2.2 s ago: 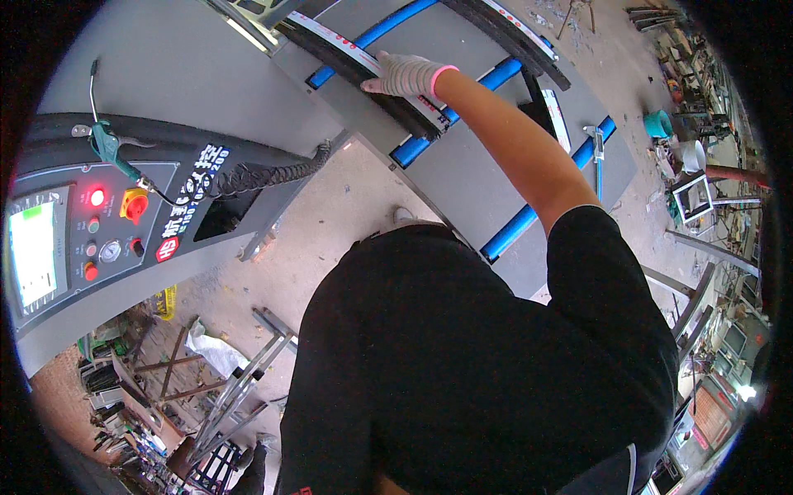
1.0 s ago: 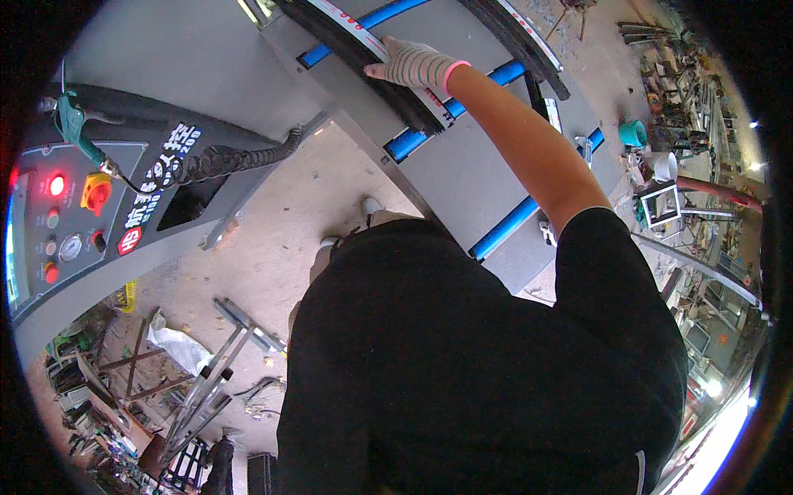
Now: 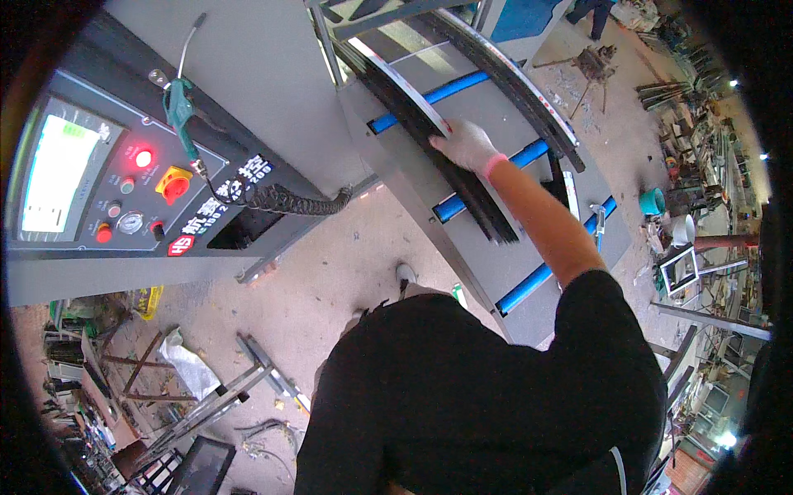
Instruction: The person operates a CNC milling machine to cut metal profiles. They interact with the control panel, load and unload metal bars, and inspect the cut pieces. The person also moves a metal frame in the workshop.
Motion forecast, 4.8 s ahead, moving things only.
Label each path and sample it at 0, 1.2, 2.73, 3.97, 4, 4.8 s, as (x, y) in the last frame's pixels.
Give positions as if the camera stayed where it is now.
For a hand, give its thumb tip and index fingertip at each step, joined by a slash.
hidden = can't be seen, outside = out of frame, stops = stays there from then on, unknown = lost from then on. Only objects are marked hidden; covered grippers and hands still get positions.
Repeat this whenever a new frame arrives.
long black aluminium profile with white film: (431, 134) (326, 216) (396, 353) (401, 326) (403, 326) (419, 297)
left hand: (350, 354)/(345, 353) (347, 308)/(327, 265) (188, 345)/(197, 309) (228, 328)/(238, 299) (229, 328)/(239, 300) (271, 319)/(291, 307)
right hand: (432, 141)/(443, 135) (437, 334)/(455, 313) (488, 431)/(505, 369) (466, 432)/(487, 383) (467, 427)/(485, 377) (489, 466)/(524, 366)

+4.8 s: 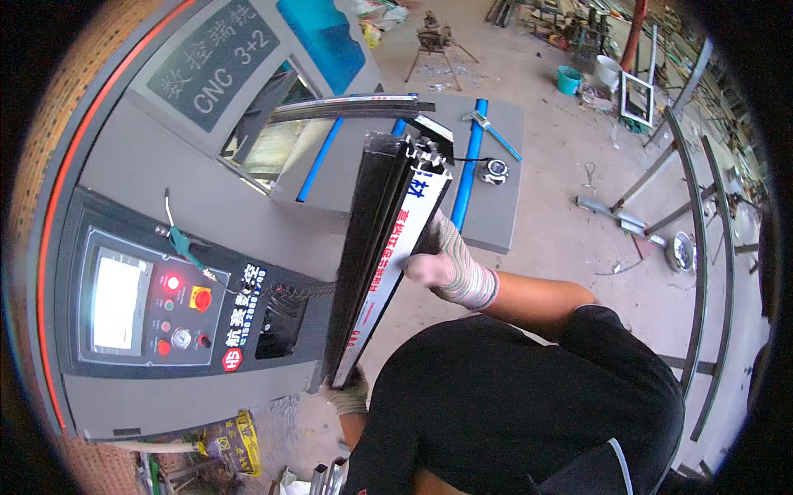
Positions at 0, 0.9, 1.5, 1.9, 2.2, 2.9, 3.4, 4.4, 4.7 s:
long black aluminium profile with white film: (372, 260) (378, 251) (358, 274) (383, 268) (374, 281) (400, 297) (437, 292) (479, 310) (469, 330)
short black aluminium profile piece: (432, 131) (432, 131) (432, 131) (432, 131) (432, 131) (443, 126) (498, 163) (566, 192) (593, 219)
left hand: (321, 374)/(331, 357) (329, 367)/(342, 357) (348, 366)/(347, 331) (393, 350)/(360, 315) (389, 353)/(353, 323) (397, 368)/(352, 336) (397, 361)/(368, 322) (392, 378)/(366, 324) (379, 381)/(337, 344)
right hand: (403, 271)/(380, 201) (418, 183)/(374, 191) (390, 216)/(346, 225) (413, 202)/(373, 221) (430, 138)/(451, 120) (461, 125)/(454, 120) (533, 187)/(502, 151) (578, 260)/(542, 194) (563, 254)/(535, 210)

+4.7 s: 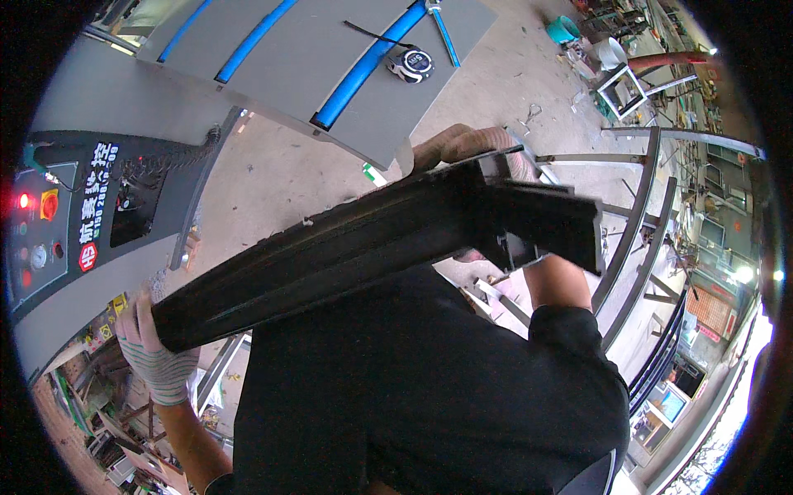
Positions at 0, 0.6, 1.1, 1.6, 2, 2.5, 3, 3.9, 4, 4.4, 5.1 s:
long black aluminium profile with white film: (304, 266) (288, 273) (50, 380) (136, 315) (195, 282) (213, 287) (218, 306) (226, 347) (224, 345) (192, 315) (187, 193)
short black aluminium profile piece: (527, 217) (506, 214) (483, 90) (405, 144) (406, 162) (438, 203) (427, 240) (172, 280) (149, 286) (129, 227) (644, 242)
left hand: (193, 319)/(140, 283) (184, 332)/(129, 297) (73, 355)/(58, 357) (94, 446)/(75, 427) (100, 408)/(90, 380) (88, 379)/(85, 350) (87, 386)/(79, 348) (151, 459)/(137, 437) (158, 461)/(144, 442) (126, 445)/(111, 416) unknown
right hand: (455, 232)/(440, 154) (420, 161)/(389, 142) (450, 161)/(436, 69) (404, 201)/(393, 104) (384, 219)/(365, 120) (385, 259)/(355, 140) (371, 260)/(333, 180) (264, 297)/(180, 218) (253, 296)/(167, 223) (229, 156)/(201, 154) (477, 289)/(527, 117)

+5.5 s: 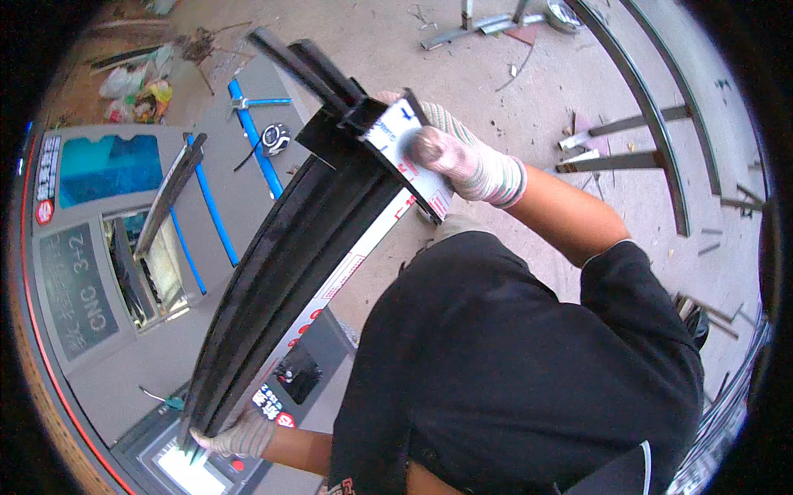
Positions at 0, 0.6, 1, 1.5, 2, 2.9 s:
long black aluminium profile with white film: (283, 291) (322, 277) (370, 247) (383, 262) (371, 326) (331, 275)
short black aluminium profile piece: (365, 124) (508, 122) (582, 84) (591, 85) (590, 111) (634, 122)
left hand: (189, 426)/(188, 396) (225, 424)/(232, 381) (256, 419)/(256, 371) (271, 476)/(254, 417) outside/(222, 482) (311, 379)/(304, 341)
right hand: (399, 148)/(350, 129) (536, 129)/(484, 120) (614, 91)/(557, 98) (620, 104)/(568, 95) (622, 171)/(575, 125) (670, 199)/(585, 102)

